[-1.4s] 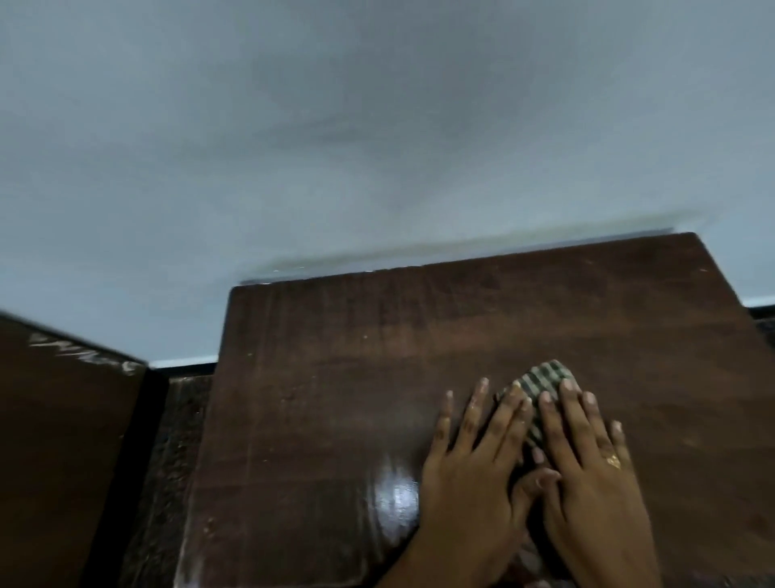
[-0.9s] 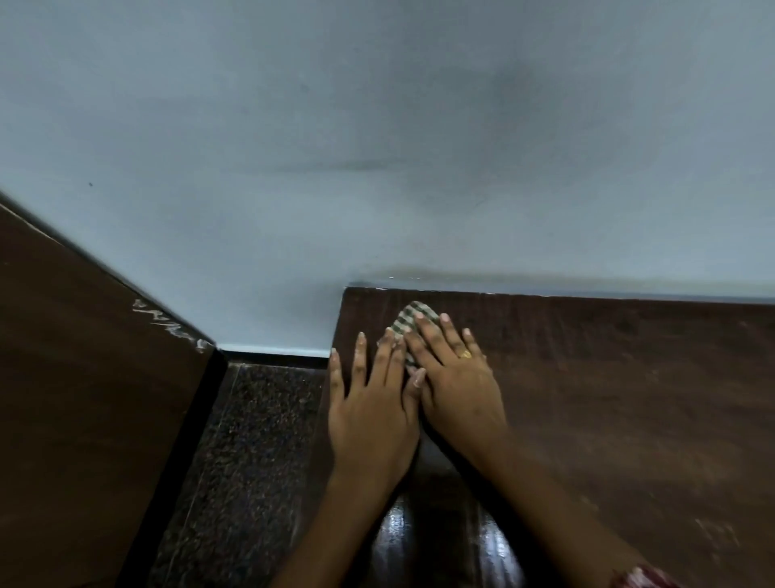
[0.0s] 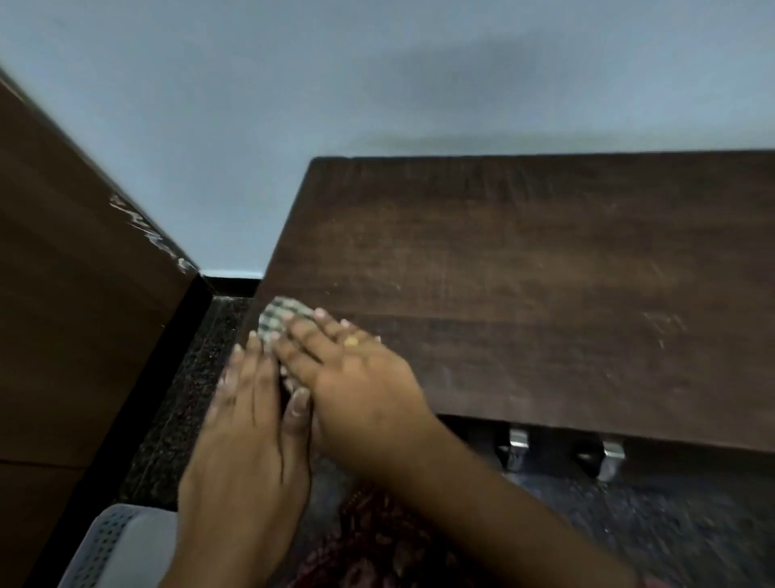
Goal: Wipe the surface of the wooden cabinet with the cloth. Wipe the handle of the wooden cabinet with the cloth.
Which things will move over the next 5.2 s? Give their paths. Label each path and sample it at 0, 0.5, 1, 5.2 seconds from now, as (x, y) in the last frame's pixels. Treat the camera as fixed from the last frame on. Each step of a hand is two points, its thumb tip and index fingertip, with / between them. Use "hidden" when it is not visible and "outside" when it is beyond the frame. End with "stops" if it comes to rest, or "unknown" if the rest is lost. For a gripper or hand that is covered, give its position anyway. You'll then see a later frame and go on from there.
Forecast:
green checked cloth: (286, 346) (606, 323) (494, 349) hidden
left hand: (307, 389)/(267, 323) (643, 363)/(582, 295) (507, 390)/(473, 319) unknown
right hand: (291, 380)/(273, 323) (618, 362)/(598, 299) (495, 375)/(493, 317) unknown

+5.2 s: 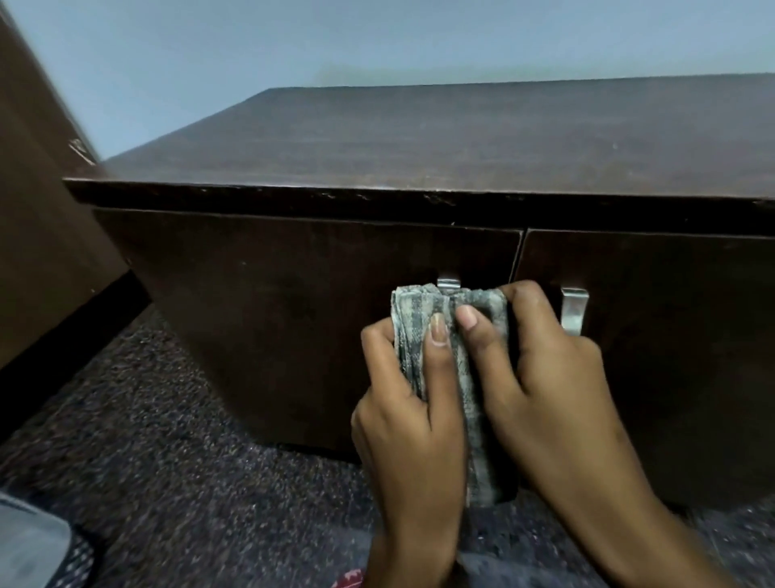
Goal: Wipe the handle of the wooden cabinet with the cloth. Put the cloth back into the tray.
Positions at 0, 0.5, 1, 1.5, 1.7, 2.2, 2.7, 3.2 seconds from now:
green checked cloth: hidden (441, 403) (446, 400) (445, 394) (449, 412) (455, 448) (271, 405) outside

